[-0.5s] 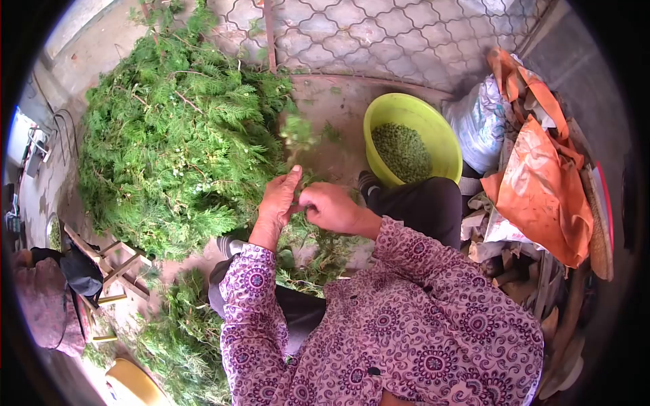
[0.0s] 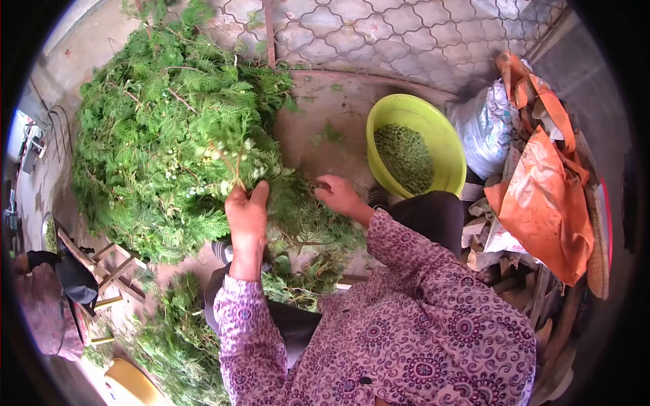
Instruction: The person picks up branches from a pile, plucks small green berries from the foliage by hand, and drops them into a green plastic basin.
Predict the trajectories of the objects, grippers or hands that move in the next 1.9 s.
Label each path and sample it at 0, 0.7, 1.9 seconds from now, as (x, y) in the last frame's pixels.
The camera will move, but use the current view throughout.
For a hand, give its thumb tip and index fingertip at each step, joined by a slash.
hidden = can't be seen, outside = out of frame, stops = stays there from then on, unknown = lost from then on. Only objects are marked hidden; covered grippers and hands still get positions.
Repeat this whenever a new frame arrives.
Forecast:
leafy cypress branch with green berries: (234, 160) (264, 172) (265, 175)
right hand: (317, 192)/(318, 182) (347, 167)/(357, 156) (356, 163)/(357, 161)

